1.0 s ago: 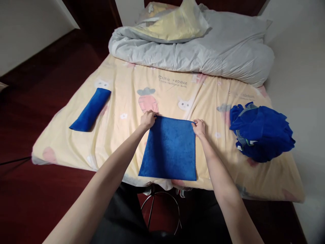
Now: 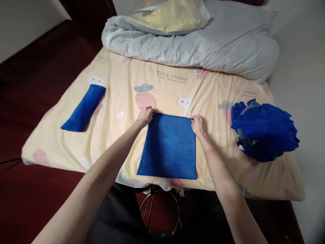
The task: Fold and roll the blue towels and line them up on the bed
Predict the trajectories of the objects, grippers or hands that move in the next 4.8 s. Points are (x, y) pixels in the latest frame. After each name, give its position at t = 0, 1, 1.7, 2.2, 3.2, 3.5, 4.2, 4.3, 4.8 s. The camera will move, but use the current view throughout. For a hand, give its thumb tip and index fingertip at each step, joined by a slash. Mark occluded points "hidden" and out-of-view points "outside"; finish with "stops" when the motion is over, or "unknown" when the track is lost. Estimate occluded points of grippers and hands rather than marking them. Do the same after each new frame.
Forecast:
dark blue towel: (169, 145) (170, 143) (170, 148) (170, 149) (170, 151) (170, 151) (169, 151) (169, 152) (169, 154)
left hand: (154, 114)/(156, 114) (166, 125)/(165, 116) (142, 176)/(143, 164) (139, 177)/(144, 163) (141, 164)/(142, 163) (141, 164)/(142, 163) (140, 164)/(141, 163) stops
right hand: (193, 120)/(189, 119) (183, 127)/(186, 119) (196, 182)/(195, 172) (194, 182)/(192, 173) (194, 172)/(195, 169) (195, 171)/(193, 170) stops

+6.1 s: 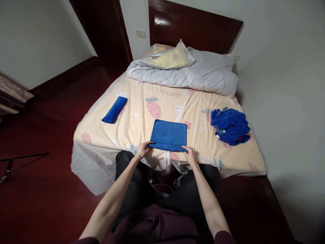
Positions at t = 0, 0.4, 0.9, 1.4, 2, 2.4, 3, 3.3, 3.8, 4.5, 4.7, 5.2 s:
right hand: (186, 152)/(181, 147) (185, 148)/(184, 147) (185, 149)/(185, 150) (184, 150)/(185, 151) (182, 152)/(181, 148) (183, 154)/(179, 147) (185, 150)/(183, 146) (185, 148)/(184, 146) stops

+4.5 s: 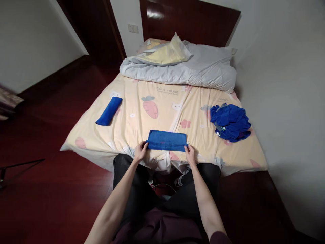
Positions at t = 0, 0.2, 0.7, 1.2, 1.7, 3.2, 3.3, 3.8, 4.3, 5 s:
dark blue towel: (167, 141) (167, 143) (167, 142) (168, 141) (167, 141) (166, 146) (166, 147) (167, 146) (167, 146) (176, 142)
left hand: (148, 143)/(149, 143) (148, 143)/(148, 144) (148, 143)/(147, 144) (155, 150)/(157, 143) (148, 148)/(155, 142) (148, 141)/(148, 142) (148, 141)/(148, 142) (151, 146)/(149, 149) (152, 141)/(151, 144) (170, 135)/(167, 129)
right hand: (185, 147)/(184, 149) (185, 147)/(184, 150) (184, 146)/(184, 148) (178, 151)/(175, 146) (183, 148)/(178, 144) (183, 145)/(183, 147) (183, 146)/(183, 145) (184, 146)/(183, 145) (186, 148)/(184, 145) (168, 139)/(170, 130)

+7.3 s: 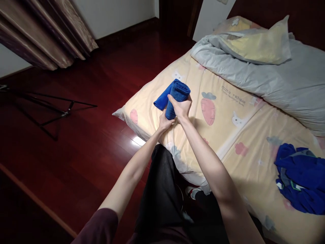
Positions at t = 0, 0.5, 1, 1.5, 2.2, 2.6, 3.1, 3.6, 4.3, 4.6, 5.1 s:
dark blue towel: (176, 98) (176, 98) (183, 99) (188, 106) (187, 101) (185, 104) stops
bright blue towel: hidden hidden hidden hidden (323, 183) (321, 185) (306, 197) outside (254, 192) (244, 170) (247, 179)
left hand: (177, 119)/(171, 111) (177, 119)/(170, 110) (175, 121)/(156, 105) (181, 117)/(174, 105) (182, 103)/(181, 99) (189, 114)/(190, 106) (281, 215)/(320, 229) (240, 207)/(234, 198) (215, 133)/(204, 123) (202, 113)/(192, 104) (200, 115)/(186, 103)
right hand: (168, 93)/(177, 90) (168, 93)/(176, 91) (172, 94)/(192, 82) (194, 116)/(213, 91) outside (298, 179)/(299, 180) (304, 221)/(289, 211) outside outside outside outside

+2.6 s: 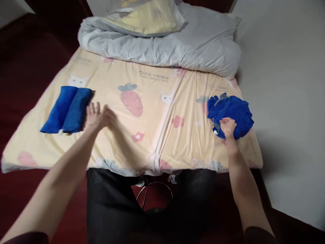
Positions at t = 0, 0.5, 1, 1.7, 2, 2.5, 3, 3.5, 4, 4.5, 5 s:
bright blue towel: (235, 115) (216, 138) (205, 213) (164, 169) (143, 156) (142, 166) (152, 130) (149, 127) (152, 134) (151, 140) (151, 140)
left hand: (109, 116)/(106, 108) (194, 163)/(213, 157) (168, 178)/(163, 173) (3, 151)/(21, 138) outside unknown
right hand: (219, 120)/(220, 120) (200, 159)/(199, 155) outside/(252, 230) (268, 172)/(259, 167) (254, 158)/(247, 155) (268, 157)/(265, 156) (251, 122)/(245, 117) (212, 146)/(207, 143) (204, 153)/(201, 151) (202, 160)/(198, 159) (142, 146)/(139, 137)

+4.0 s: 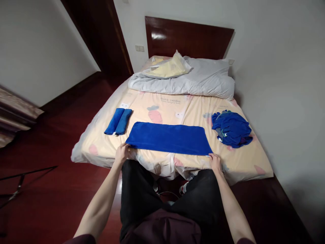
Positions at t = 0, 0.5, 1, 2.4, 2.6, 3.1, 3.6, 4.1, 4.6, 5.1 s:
left hand: (128, 149)/(132, 148) (128, 152)/(129, 151) (160, 147)/(161, 139) (136, 142)/(133, 137) (142, 141)/(139, 136) (156, 135)/(155, 129) (144, 130)/(140, 124) (144, 130)/(140, 125) (142, 131)/(140, 126) (134, 144)/(131, 138)
right hand: (211, 156)/(208, 155) (209, 162)/(206, 161) (162, 147)/(159, 140) (200, 149)/(201, 143) (200, 149)/(201, 142) (200, 149)/(201, 142) (189, 143)/(192, 139) (190, 137)/(192, 132) (200, 138)/(203, 133) (205, 150)/(207, 144)

